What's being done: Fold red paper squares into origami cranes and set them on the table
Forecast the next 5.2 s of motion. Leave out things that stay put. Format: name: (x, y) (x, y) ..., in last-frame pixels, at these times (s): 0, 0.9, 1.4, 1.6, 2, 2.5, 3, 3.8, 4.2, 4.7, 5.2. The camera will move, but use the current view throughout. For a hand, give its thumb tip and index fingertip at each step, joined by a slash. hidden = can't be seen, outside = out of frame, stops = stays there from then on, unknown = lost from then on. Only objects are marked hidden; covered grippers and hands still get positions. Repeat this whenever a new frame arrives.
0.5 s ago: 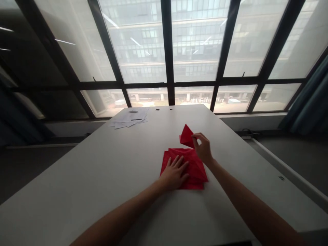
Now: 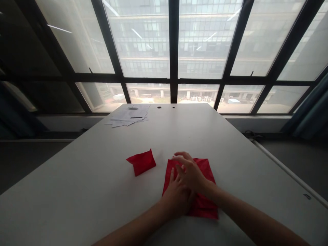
red origami paper square: (142, 162) (118, 167) (135, 194) (127, 204) (136, 183) (122, 187) (115, 191) (116, 188) (137, 182) (184, 177) (184, 179)
left hand: (195, 193)/(198, 174) (103, 165)/(98, 154) (134, 167)/(141, 161) (126, 168)/(140, 159) (125, 164)/(111, 146) (133, 185)/(135, 167) (162, 156)/(166, 151) (105, 198)/(108, 177) (128, 186)/(122, 164) (182, 180)/(181, 161) (180, 178)/(182, 165)
right hand: (178, 166)/(170, 160) (195, 167)/(192, 159) (155, 196)/(144, 156) (154, 174)/(150, 162) (160, 154)/(161, 145) (173, 159)/(169, 158) (202, 163)/(196, 162) (148, 174)/(146, 168) (157, 162)/(155, 155) (194, 168)/(190, 161) (192, 171)/(188, 168)

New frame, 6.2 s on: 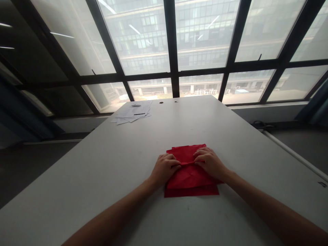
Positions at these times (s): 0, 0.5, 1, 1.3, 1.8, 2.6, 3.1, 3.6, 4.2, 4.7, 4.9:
red origami paper square: (188, 169) (189, 172) (186, 172) (186, 173) (186, 173) (185, 170) (186, 170) (191, 160) (191, 159) (189, 159) (187, 158)
left hand: (182, 166)/(182, 166) (179, 164)/(185, 162) (179, 167)/(186, 156) (179, 163)/(182, 163) (180, 170)/(186, 160) (175, 155)/(179, 154) (180, 161)/(181, 157) (183, 164)/(188, 158) (177, 159)/(181, 153) (177, 156)/(179, 152) (176, 155)/(178, 150)
right hand: (196, 160)/(195, 164) (196, 160)/(191, 158) (194, 176)/(189, 167) (195, 170)/(191, 171) (193, 170)/(190, 166) (195, 160)/(192, 161) (193, 165)/(189, 161) (198, 161)/(196, 151) (201, 153)/(202, 141) (202, 151)/(203, 140) (200, 152)/(199, 143)

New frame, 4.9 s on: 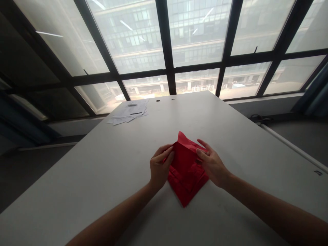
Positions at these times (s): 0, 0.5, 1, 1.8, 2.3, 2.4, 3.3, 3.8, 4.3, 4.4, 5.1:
red origami paper square: (185, 154) (186, 161) (187, 160) (188, 160) (188, 158) (188, 162) (192, 166) (192, 166) (189, 167) stops
left hand: (174, 153)/(175, 148) (185, 159)/(186, 152) (187, 161)/(187, 160) (189, 166)/(188, 161) (182, 155)/(184, 153) (184, 158)/(185, 154) (187, 172)/(191, 165) (186, 173)/(189, 166) (185, 173)/(183, 155) (185, 174)/(183, 156) (186, 172)/(188, 159)
right hand: (198, 148)/(197, 139) (192, 157)/(190, 149) (192, 153)/(192, 154) (193, 153)/(195, 151) (193, 155)/(197, 154) (193, 156)/(195, 152) (198, 157)/(195, 152) (200, 157)/(195, 157) (197, 162)/(190, 163) (198, 164)/(190, 165) (197, 168)/(187, 161)

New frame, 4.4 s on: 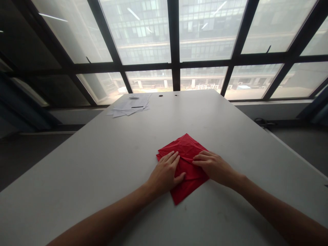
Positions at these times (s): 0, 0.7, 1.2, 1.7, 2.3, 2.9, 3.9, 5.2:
stack of creased red paper sheets: (183, 167) (183, 167) (183, 167) (183, 167) (184, 171) (186, 173) stops
left hand: (184, 174)/(183, 155) (185, 173)/(188, 159) (185, 174)/(192, 162) (185, 176)/(192, 163) (181, 173)/(190, 166) (178, 161)/(184, 161) (183, 180)/(193, 165) (181, 172)/(192, 163)
right hand: (199, 166)/(190, 166) (198, 170)/(188, 162) (198, 188)/(190, 160) (198, 188)/(193, 160) (199, 178)/(191, 161) (199, 174)/(192, 158) stops

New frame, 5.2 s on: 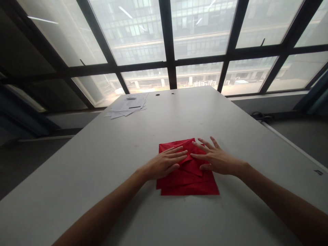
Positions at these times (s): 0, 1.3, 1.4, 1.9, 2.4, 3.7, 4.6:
red origami paper square: (191, 164) (191, 163) (192, 163) (190, 163) (189, 163) (190, 162) (187, 153)
stack of creased red paper sheets: (186, 169) (183, 185) stops
left hand: (179, 167)/(189, 158) (181, 178)/(193, 167) (181, 178)/(193, 167) (181, 180)/(192, 167) (180, 183)/(192, 169) (188, 187)/(195, 167) (185, 157)/(186, 146)
right hand: (200, 168)/(190, 156) (196, 156)/(198, 160) (196, 156)/(198, 159) (196, 159)/(186, 156) (195, 161)/(186, 156) (195, 161)/(186, 156) (194, 157)/(192, 145)

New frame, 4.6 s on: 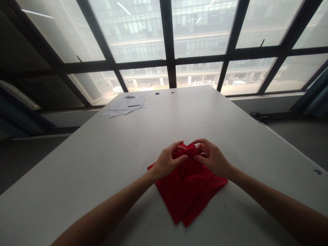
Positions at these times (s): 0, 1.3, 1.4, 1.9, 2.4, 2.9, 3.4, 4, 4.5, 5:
red origami paper square: (189, 152) (187, 164) (187, 166) (187, 165) (183, 157) (184, 159) (189, 158) (195, 159) stops
left hand: (187, 157)/(186, 145) (189, 162)/(189, 162) (189, 162)/(189, 162) (189, 162)/(187, 161) (180, 152)/(180, 150) (181, 152)/(181, 151) (187, 158)/(188, 153) (189, 160)/(187, 147) (189, 159)/(189, 157) (188, 159)/(190, 155)
right hand: (195, 157)/(193, 145) (192, 158)/(193, 164) (192, 158)/(193, 165) (191, 159)/(189, 158) (186, 168)/(187, 169) (187, 170)/(187, 168) (189, 165)/(188, 164) (190, 166)/(192, 168) (192, 154)/(190, 156) (196, 152)/(193, 154)

